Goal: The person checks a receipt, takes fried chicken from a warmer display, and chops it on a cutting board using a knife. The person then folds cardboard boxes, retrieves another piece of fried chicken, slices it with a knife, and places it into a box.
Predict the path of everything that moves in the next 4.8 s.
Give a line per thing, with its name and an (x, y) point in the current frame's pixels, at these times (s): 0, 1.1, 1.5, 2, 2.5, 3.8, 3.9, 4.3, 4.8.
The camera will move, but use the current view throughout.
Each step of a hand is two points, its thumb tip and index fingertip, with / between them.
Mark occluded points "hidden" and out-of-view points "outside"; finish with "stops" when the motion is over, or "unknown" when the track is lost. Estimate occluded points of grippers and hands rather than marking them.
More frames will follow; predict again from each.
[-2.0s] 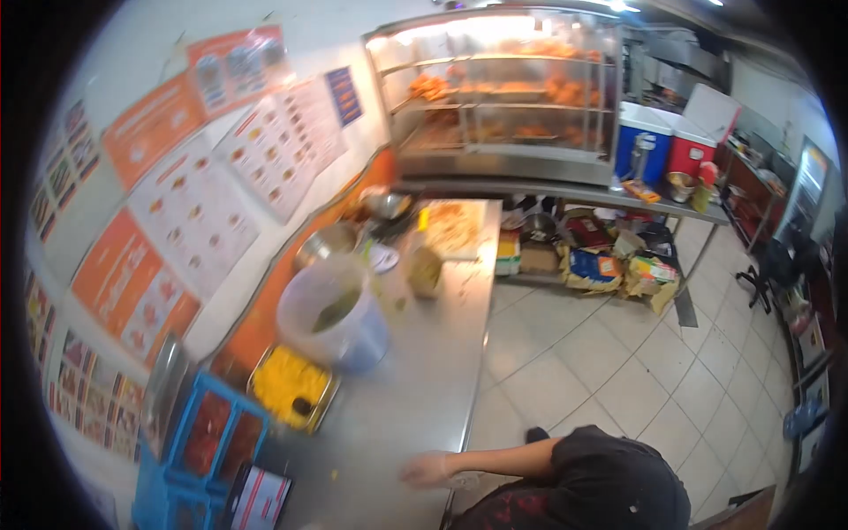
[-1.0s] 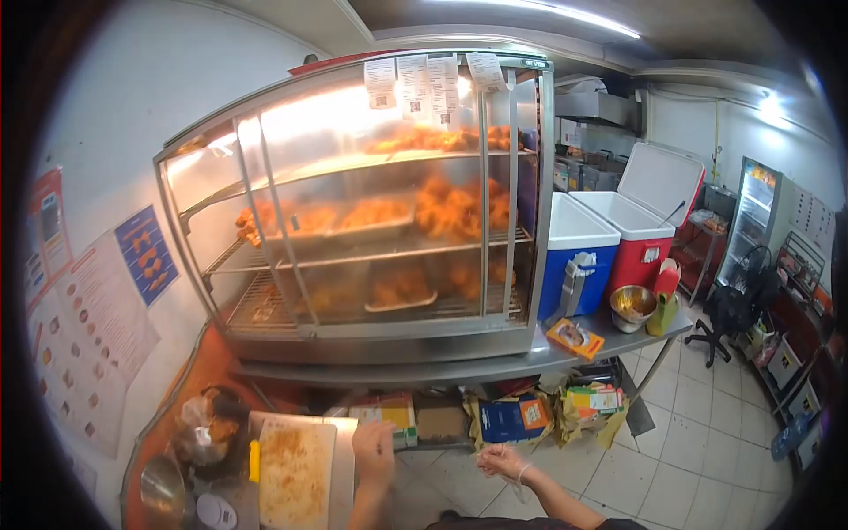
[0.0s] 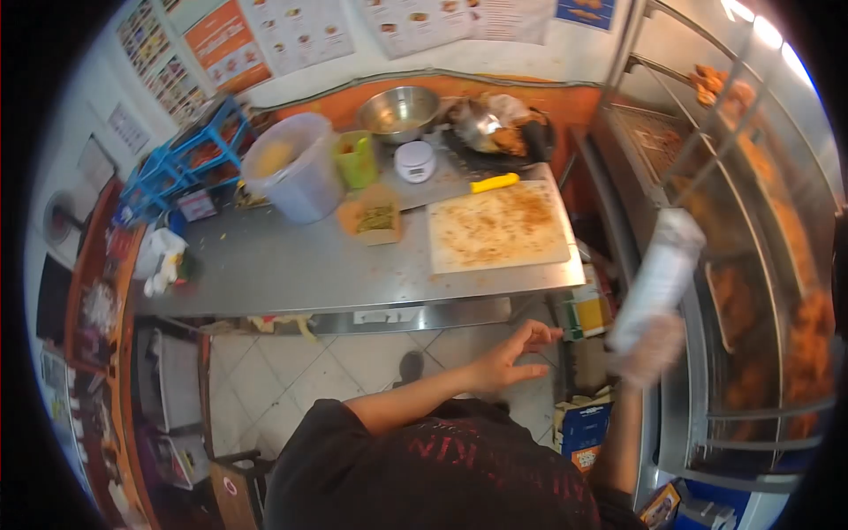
white paper receipt: (659, 278) (300, 210) (362, 186) (534, 191) (626, 283) (506, 233) (448, 206) (365, 190) (373, 210)
piece of fried chicken: hidden hidden hidden hidden hidden hidden (739, 291) (477, 242) (481, 240)
sliding glass warmer door: (755, 298) (755, 298) (755, 298) (802, 268) (809, 278) (736, 244) stops
left hand: (541, 367)/(549, 342) (298, 221)/(299, 192) (354, 197)/(356, 170) (526, 188)/(534, 174) (623, 279)/(639, 269) (498, 243)/(509, 233) (443, 211)/(452, 203) (365, 194)/(371, 185) (369, 220)/(373, 209)
right hand: (649, 328)/(658, 319) (373, 219)/(390, 219) (491, 196)/(497, 195) (782, 397)/(778, 424) (769, 418)/(762, 459) unknown

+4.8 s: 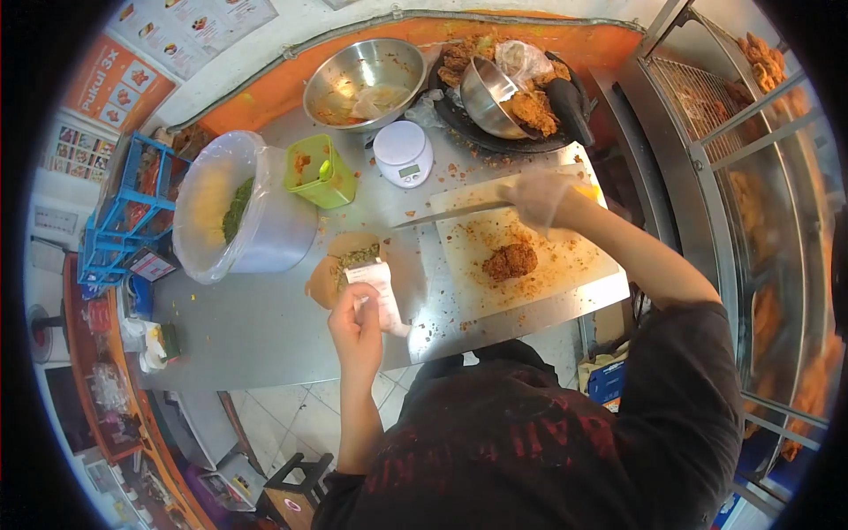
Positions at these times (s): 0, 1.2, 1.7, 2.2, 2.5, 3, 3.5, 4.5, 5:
white paper receipt: (375, 294) (529, 158) (541, 156) (536, 154) (550, 170) (545, 154) (488, 170) (248, 310) (236, 350)
piece of fried chicken: (510, 262) (510, 262) (510, 262) (510, 262) (510, 262) (510, 262) (510, 262) (488, 242) (345, 267)
yellow-handled knife: (488, 207) (510, 255) (519, 247) (523, 245) (525, 256) (540, 245) (548, 200) (530, 220) (530, 220)
left hand: (371, 302)/(372, 284) (544, 203)/(541, 172) (554, 195)/(551, 172) (555, 189)/(550, 168) (560, 199)/(559, 177) (562, 190)/(557, 173) (490, 194)/(495, 179) (243, 325)/(253, 302) (198, 382)/(228, 322)
right hand: (523, 208)/(520, 204) (521, 288)/(524, 284) (532, 284)/(535, 279) (535, 281)/(539, 279) (533, 290)/(537, 286) (552, 283)/(555, 275) (568, 225)/(570, 210) (463, 241)/(472, 237) (342, 294)/(341, 261)

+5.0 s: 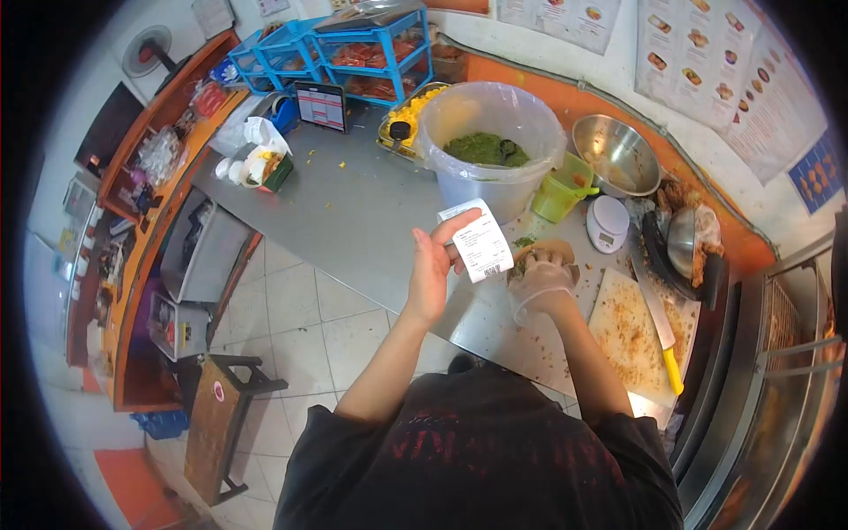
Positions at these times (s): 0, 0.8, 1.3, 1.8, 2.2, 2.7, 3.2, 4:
white paper receipt: (478, 240) (375, 218) (229, 200) (294, 163) (307, 177) (302, 182) hidden hidden
brown paper box of green rice: (545, 262) (486, 258) (342, 200) (315, 186) (312, 186) (282, 183) hidden hidden
piece of fried chicken: (537, 262) (484, 258) (340, 201) (320, 186) (312, 193) hidden hidden hidden
left hand: (409, 226)/(476, 214) (312, 230)/(384, 203) (201, 210)/(240, 191) (297, 155)/(303, 139) (307, 160)/(317, 158) (306, 161)/(320, 154) (370, 347)/(420, 343) (566, 512)/(587, 510)
right hand: (518, 278)/(533, 256) (512, 269)/(521, 265) (352, 207)/(360, 205) (321, 186)/(331, 190) (319, 198)/(325, 204) (290, 214)/(303, 216) (401, 407)/(407, 410) (555, 511)/(550, 508)

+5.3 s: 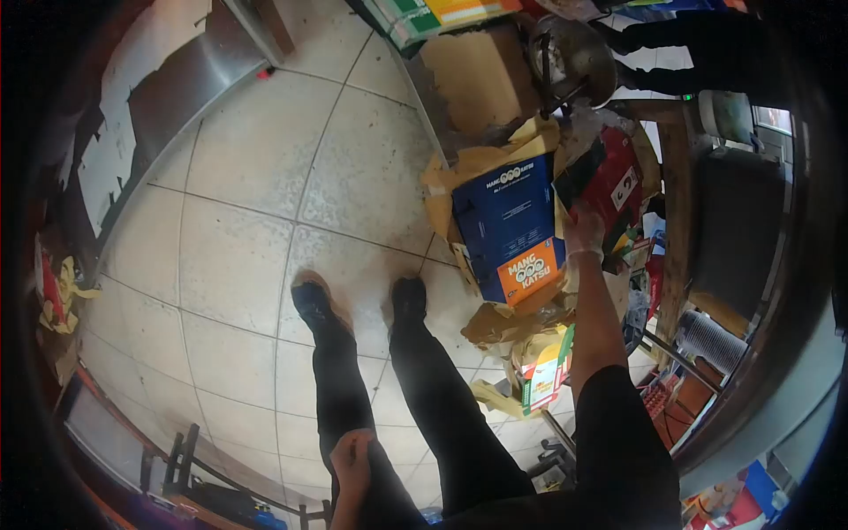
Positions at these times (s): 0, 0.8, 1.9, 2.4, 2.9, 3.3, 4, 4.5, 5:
red, green and white folding cardboard box: (606, 179) (604, 174) (601, 175) (602, 193) (602, 193) (602, 193) (602, 188) (636, 302) hidden
clear plastic glove: hidden hidden hidden (494, 302) (431, 380) (419, 354) (340, 382) (156, 396) hidden
left hand: (361, 436)/(367, 435) (379, 435)/(382, 429) (390, 437)/(387, 428) (487, 340)/(475, 306) (413, 372)/(397, 345) (394, 354)/(391, 347) (324, 384)/(323, 382) (135, 464)/(134, 468) unknown
right hand: (568, 217)/(576, 205) (564, 197)/(567, 176) (566, 193)/(569, 177) (489, 273)/(475, 277) (483, 381)/(441, 360) (481, 350)/(441, 353) (585, 232)/(588, 231) (593, 302)/(602, 285) unknown

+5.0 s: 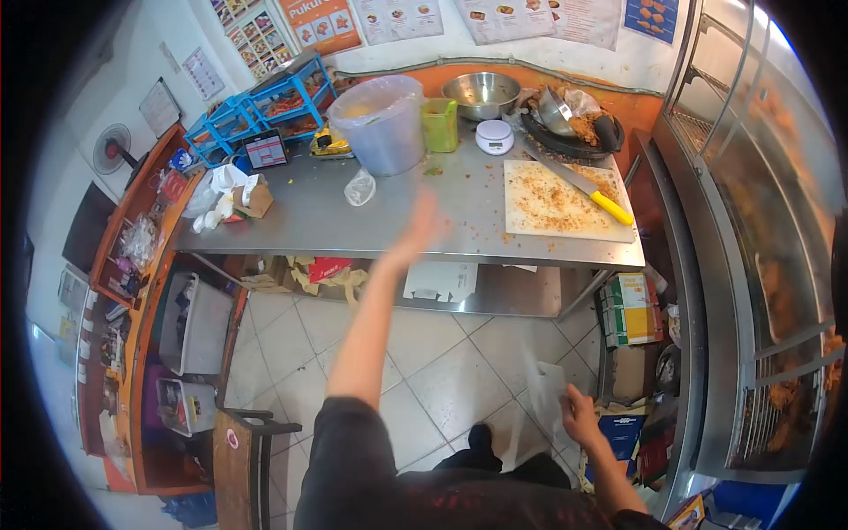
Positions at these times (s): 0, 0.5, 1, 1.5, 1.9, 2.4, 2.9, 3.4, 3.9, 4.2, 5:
red, green and white folding cardboard box: (547, 397) (400, 384) (365, 194) (485, 154) (570, 155) (579, 337) (569, 396) (634, 444) (608, 447) (601, 430) (570, 458)
left hand: (447, 239)/(430, 206) (388, 371)/(383, 355) (301, 302)/(308, 270) (422, 192)/(428, 199) (484, 200)/(516, 194) (544, 327)/(562, 304) (548, 349)/(563, 346) (606, 425)/(613, 411) (583, 424)/(601, 405) (578, 405)/(597, 387) (559, 424)/(573, 405)
right hand: (564, 400)/(564, 397) (496, 327)/(488, 283) (475, 237)/(478, 230) (521, 236)/(541, 209) (556, 241)/(622, 242) (551, 392)/(553, 381) (547, 426)/(543, 412) (587, 449)/(572, 445) (575, 439)/(563, 433) (573, 438)/(563, 431) (554, 445)/(545, 432)

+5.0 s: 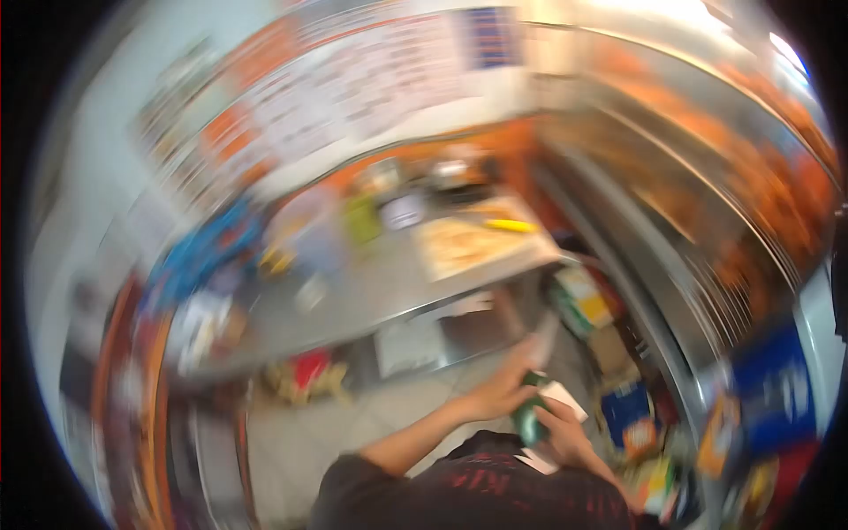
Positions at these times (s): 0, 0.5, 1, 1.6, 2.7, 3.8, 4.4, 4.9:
red, green and white folding cardboard box: (541, 404) (482, 408) (482, 403) (483, 410) (461, 391) (620, 468) (687, 499) (689, 499)
left hand: (531, 392)/(534, 374) (482, 410)/(475, 398) (476, 409)/(475, 399) (480, 409)/(476, 395) (468, 397)/(461, 399) (618, 408)/(626, 407) (701, 476)/(713, 465) (692, 460)/(687, 460)
right hand: (536, 409)/(524, 404) (492, 418)/(479, 420) (490, 417)/(479, 416) (485, 424)/(474, 421) (498, 402)/(496, 395) (620, 478)/(613, 472) (678, 487)/(675, 484) (671, 488)/(668, 489)

